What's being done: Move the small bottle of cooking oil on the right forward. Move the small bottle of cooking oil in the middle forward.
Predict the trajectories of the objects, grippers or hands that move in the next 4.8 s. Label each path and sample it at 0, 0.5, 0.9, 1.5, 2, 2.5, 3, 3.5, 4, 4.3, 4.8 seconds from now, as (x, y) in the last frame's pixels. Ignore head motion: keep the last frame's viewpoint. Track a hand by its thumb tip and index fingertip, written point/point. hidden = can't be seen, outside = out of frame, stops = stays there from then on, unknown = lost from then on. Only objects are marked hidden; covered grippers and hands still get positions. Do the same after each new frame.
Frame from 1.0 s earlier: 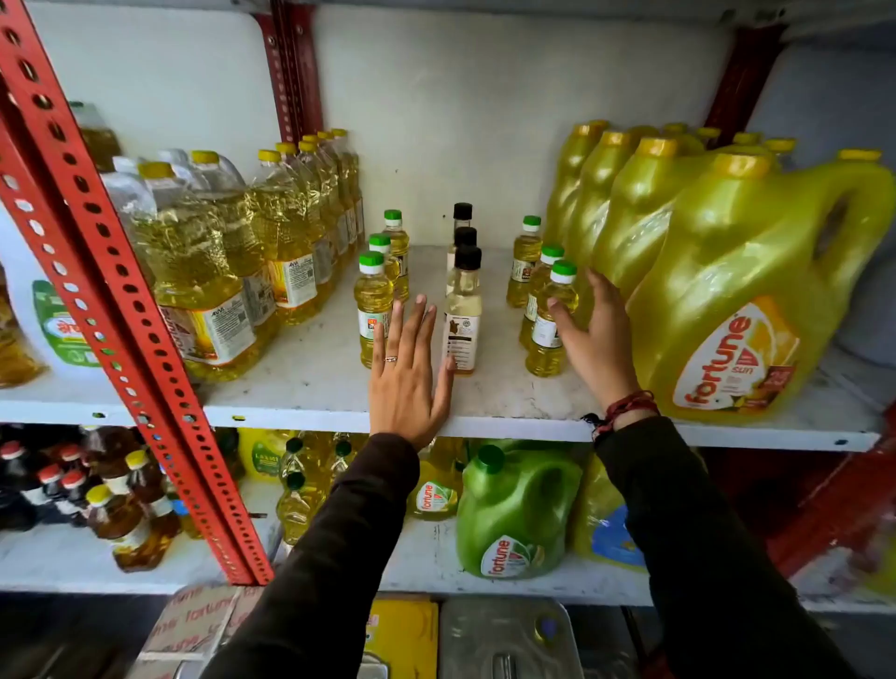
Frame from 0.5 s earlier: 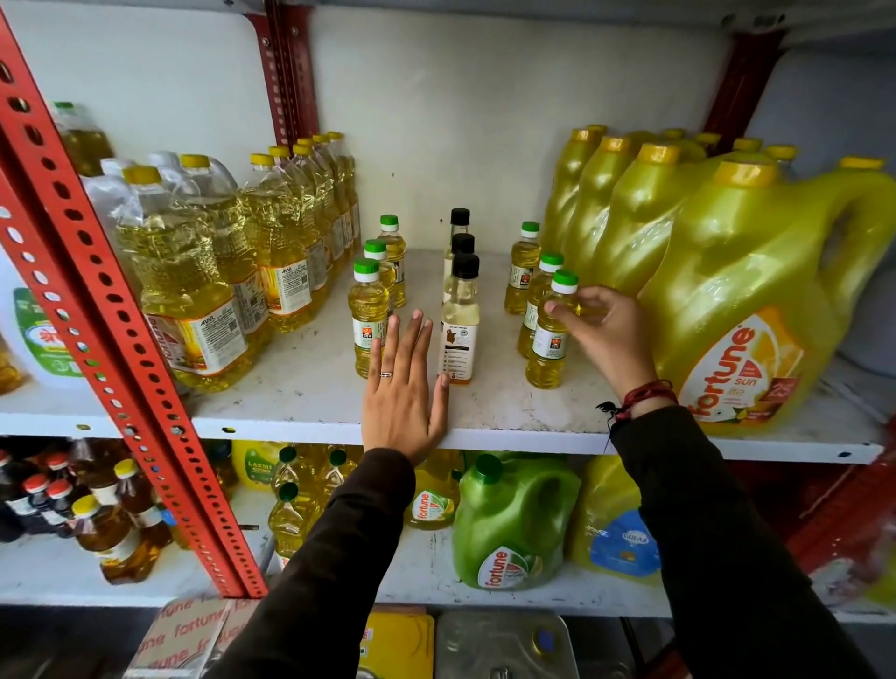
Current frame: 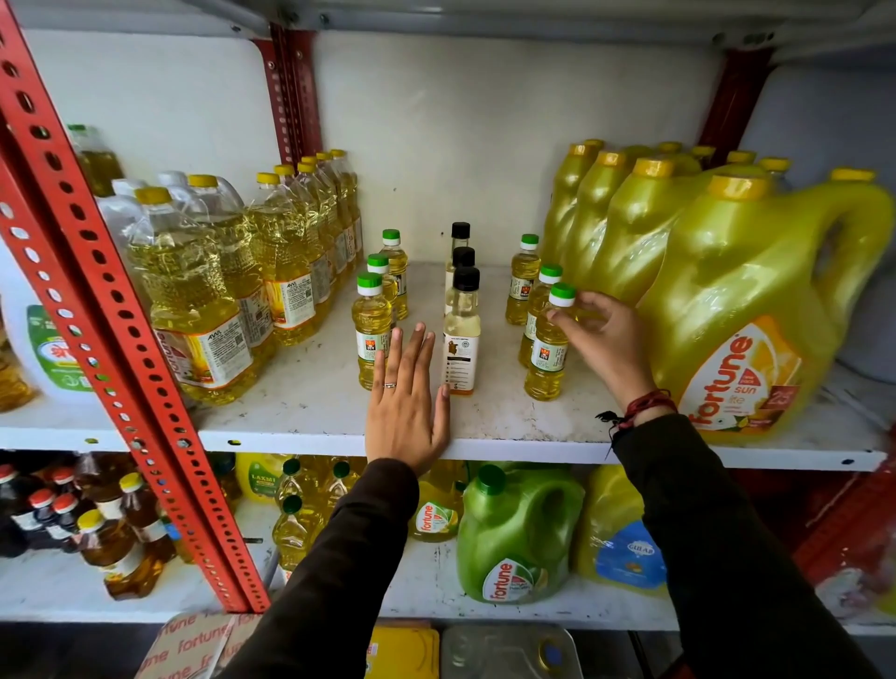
small green-capped oil bottle: (550, 346) (550, 346) (550, 345) (567, 371) (575, 380) (576, 381) (577, 382) (575, 374) stops
right hand: (547, 313)/(562, 298) (537, 317)/(568, 306) (544, 323)/(563, 306) (558, 346)/(581, 326) (566, 354)/(591, 331) (567, 355)/(592, 332) (567, 357)/(591, 333) (514, 305)/(539, 264) (455, 318)/(469, 304) (442, 316)/(473, 303) (455, 316)/(460, 304)

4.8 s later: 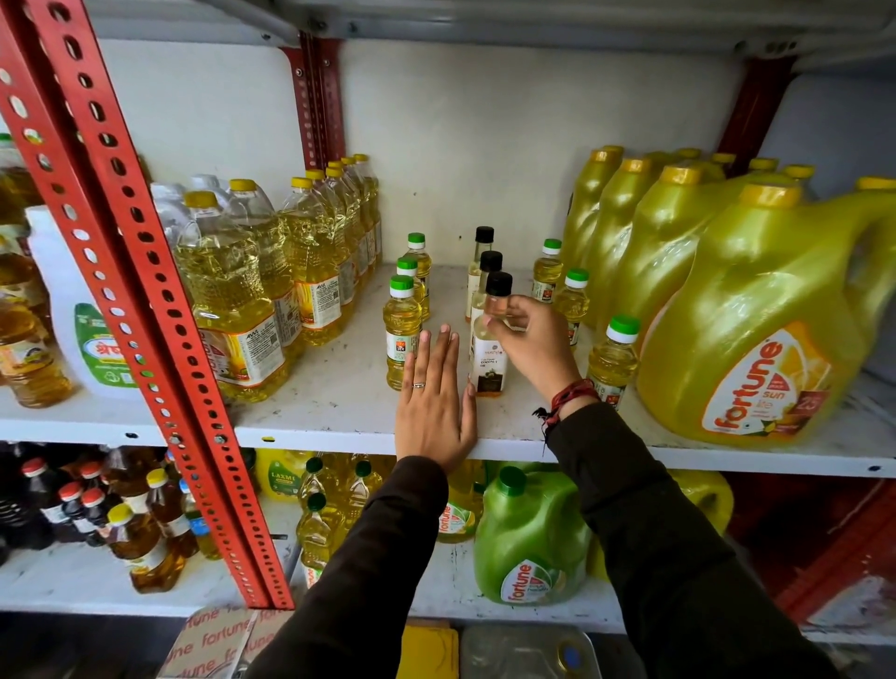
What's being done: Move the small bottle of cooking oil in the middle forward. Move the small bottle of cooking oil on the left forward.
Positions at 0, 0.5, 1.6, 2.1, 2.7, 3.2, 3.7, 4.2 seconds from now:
small black-capped oil bottle: (490, 339) (495, 357) stops
small green-capped oil bottle: (402, 333) (402, 333) (402, 333) (402, 333) (391, 337) (391, 337) (390, 356) (388, 370)
left hand: (469, 382)/(447, 334) (467, 383)/(447, 334) (412, 389)/(398, 340) (362, 386)/(352, 339) stops
right hand: (485, 319)/(489, 307) (491, 332)/(493, 324) (486, 307)/(536, 263) (392, 304)/(412, 284) (367, 309)/(404, 301) (373, 317)/(398, 303) (370, 333)/(400, 316) (365, 347)/(400, 326)

